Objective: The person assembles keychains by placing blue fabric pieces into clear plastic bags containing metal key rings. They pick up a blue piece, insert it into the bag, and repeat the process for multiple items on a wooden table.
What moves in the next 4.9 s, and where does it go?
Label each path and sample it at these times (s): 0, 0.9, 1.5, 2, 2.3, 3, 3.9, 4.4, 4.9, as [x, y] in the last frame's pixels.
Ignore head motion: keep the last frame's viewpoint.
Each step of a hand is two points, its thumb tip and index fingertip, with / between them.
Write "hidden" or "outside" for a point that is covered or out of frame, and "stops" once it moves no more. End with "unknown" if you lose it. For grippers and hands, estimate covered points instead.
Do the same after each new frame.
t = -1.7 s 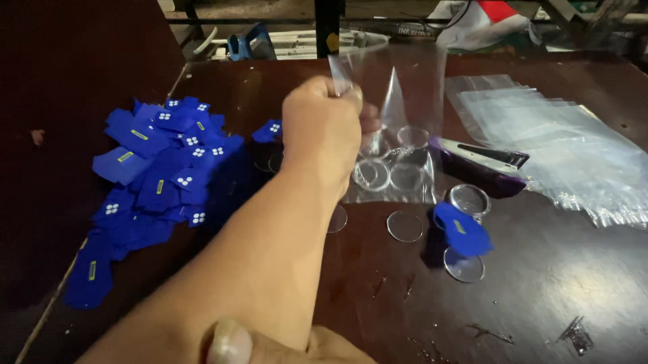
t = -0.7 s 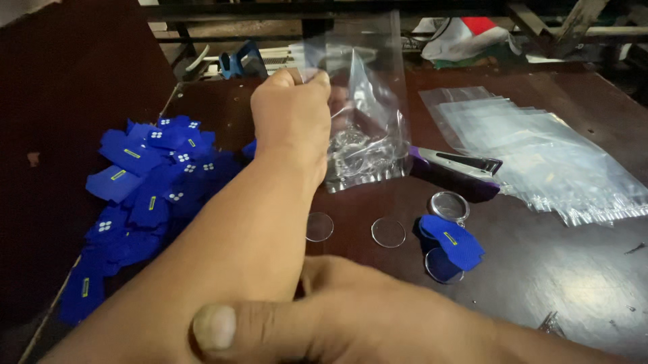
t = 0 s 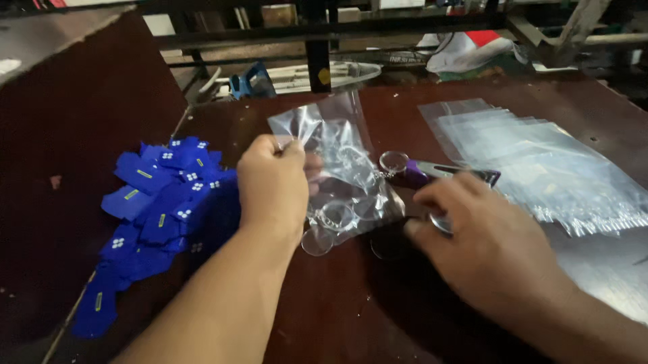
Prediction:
clear plastic bag with key ring: [339, 170] [352, 194] [358, 192] [376, 204] [373, 208] [375, 216] [374, 226] [375, 233] [374, 233]
blue fabric piece with yellow label: [444, 251] [444, 251] [453, 230] [460, 201] [460, 192] [415, 141] [385, 124] [380, 133] [379, 128]
left hand: [297, 148]/[304, 142] [308, 164]/[313, 163] [320, 167]/[324, 158] [338, 175]/[348, 161] [338, 182]/[347, 172] [330, 189]/[344, 175] [341, 185]/[349, 179] stops
right hand: [409, 226]/[418, 206] [435, 259]/[458, 236] [472, 235]/[475, 214] [474, 202]/[486, 192] [459, 205]/[469, 198] [422, 158]/[426, 155] [401, 130]/[395, 137] [392, 137]/[391, 147] [390, 140]/[386, 141]

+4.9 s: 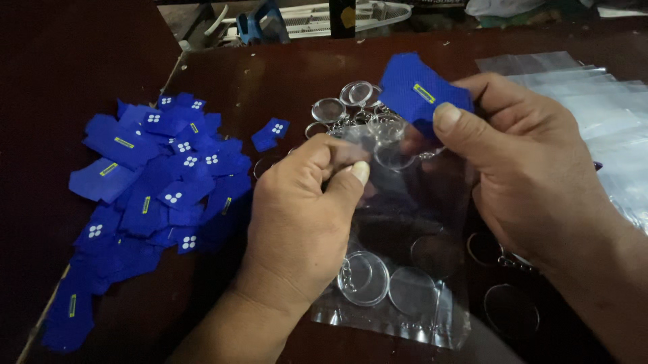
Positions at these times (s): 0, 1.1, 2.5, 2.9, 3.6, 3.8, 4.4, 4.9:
clear plastic bag with key ring: [401, 239] [381, 197] [367, 196] [358, 186] [358, 168] [350, 165] [347, 171] [365, 158]
blue fabric piece with yellow label: [423, 93] [372, 185] stops
left hand: [361, 169]/[374, 169] [337, 153]/[340, 166] [333, 146]/[343, 155] [326, 120]/[329, 133] [312, 124]/[313, 134] [293, 121]/[299, 134] [304, 124]/[304, 144] [314, 132]/[315, 142]
right hand: [435, 110]/[428, 111] [431, 134]/[415, 119] [402, 187]/[404, 184] [405, 206]/[398, 188] [434, 135]/[432, 126] [459, 151]/[435, 139] [402, 219]/[391, 198] [433, 169]/[428, 159]

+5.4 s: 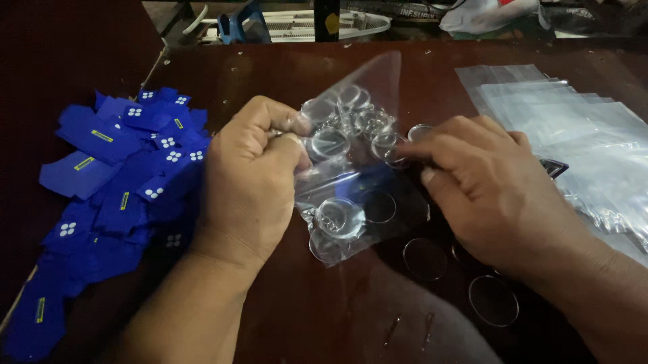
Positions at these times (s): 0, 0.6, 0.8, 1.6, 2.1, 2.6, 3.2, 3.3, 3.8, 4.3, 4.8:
clear plastic bag with key ring: [356, 167] [329, 202] [333, 204] [353, 169] [361, 177] [367, 184] [378, 197] [379, 200] [376, 204] [375, 204] [357, 184]
blue fabric piece with yellow label: [364, 182] [373, 189] [391, 185] [460, 112] [467, 102] [429, 77] [424, 62] [414, 70] [401, 90] [370, 158] [370, 158]
left hand: [289, 145]/[309, 136] [290, 159]/[298, 167] [279, 164]/[301, 165] [319, 143]/[318, 119] [326, 146]/[330, 132] [337, 150]/[344, 155] [349, 156]/[353, 159] [344, 158]/[343, 171] [346, 157]/[349, 167] [343, 154]/[346, 169] [329, 144]/[334, 144]
right hand: [430, 172]/[401, 152] [398, 199]/[376, 187] [402, 200]/[387, 170] [470, 127]/[466, 97] [471, 113]/[490, 95] [460, 76]/[463, 77] [455, 69]/[461, 65] [443, 79]/[446, 75] [430, 92]/[429, 85] [439, 96]/[431, 81] [391, 164]/[373, 144]

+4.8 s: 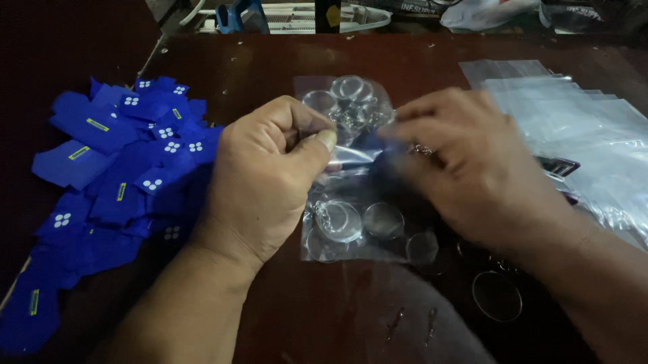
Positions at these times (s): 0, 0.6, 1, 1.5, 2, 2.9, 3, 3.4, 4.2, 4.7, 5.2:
blue fabric piece with yellow label: [375, 152] [384, 155] [398, 144] [424, 98] [419, 105] [443, 89] [458, 81] [486, 63] [445, 48] [426, 60] [421, 59]
left hand: [334, 136]/[340, 136] [329, 130]/[334, 134] [326, 132]/[333, 132] [331, 134]/[338, 140] [333, 133]/[335, 136] [335, 130]/[336, 147] [334, 131]/[335, 147] [334, 130]/[335, 146] [344, 137]/[345, 148] [343, 132]/[339, 155] [341, 131]/[339, 150]
right hand: [397, 158]/[378, 138] [402, 160]/[380, 151] [419, 145]/[410, 109] [447, 118]/[447, 118] [436, 120]/[437, 116] [459, 101]/[457, 101] [469, 92]/[469, 92] [502, 70]/[495, 69] [454, 64]/[461, 67] [443, 69]/[449, 72] [454, 68]/[445, 71]

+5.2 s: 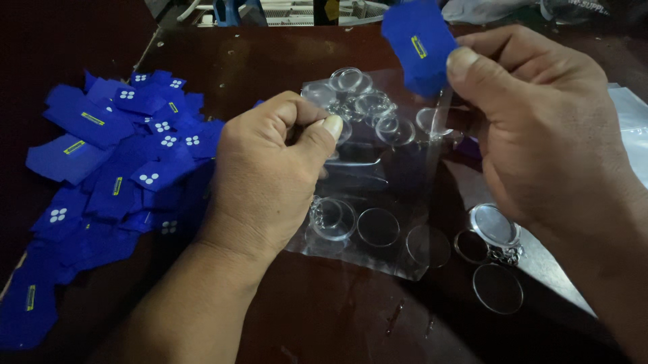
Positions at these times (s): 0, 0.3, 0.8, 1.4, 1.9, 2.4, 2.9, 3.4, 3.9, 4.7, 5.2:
clear plastic bag with key ring: [369, 174] [366, 173] [365, 174] [365, 172] [362, 171] [362, 177] [360, 170] stops
blue fabric piece with yellow label: [418, 47] [410, 50] [385, 219] [377, 223] [449, 118] [422, 41] [406, 44] [390, 73] [378, 190] [414, 193] [451, 14]
left hand: [337, 122]/[336, 142] [335, 121]/[333, 143] [342, 116]/[333, 149] [328, 115]/[330, 124] [327, 107]/[326, 147] [332, 111]/[326, 150] [323, 119]/[329, 124] [322, 116]/[325, 119] [324, 115]/[327, 122] [324, 114]/[327, 127] [324, 117]/[329, 128]
right hand: [452, 56]/[443, 59] [441, 73]/[440, 63] [427, 71]/[419, 70] [386, 232]/[390, 220] [452, 140]/[451, 113] [439, 46]/[433, 45] [420, 53]/[414, 50] [418, 57]/[410, 28] [414, 172]/[406, 144] [413, 210]/[402, 202] [462, 34]/[467, 22]

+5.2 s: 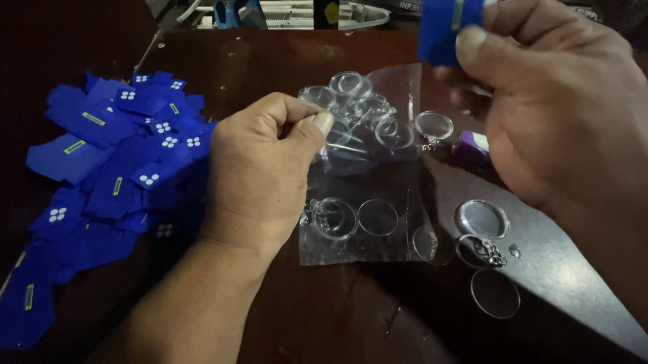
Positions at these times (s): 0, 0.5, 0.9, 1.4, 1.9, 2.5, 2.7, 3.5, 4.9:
blue fabric piece with yellow label: [452, 20] [427, 32] [421, 26] [421, 36] [401, 59] [407, 79] [407, 79] [407, 79] [418, 192]
left hand: [325, 119]/[330, 131] [332, 120]/[335, 126] [338, 125]/[341, 128] [335, 119]/[338, 132] [335, 119]/[337, 132] [334, 121]/[338, 128] [335, 122]/[340, 129] [335, 121]/[338, 136] [326, 113]/[329, 133]
right hand: [462, 40]/[468, 28] [430, 52]/[443, 54] [429, 44]/[438, 44] [427, 59]/[433, 58] [428, 65]/[417, 51] [469, 75]/[455, 69] [479, 67]/[440, 73] [422, 94]/[423, 51] [423, 202]/[404, 151]

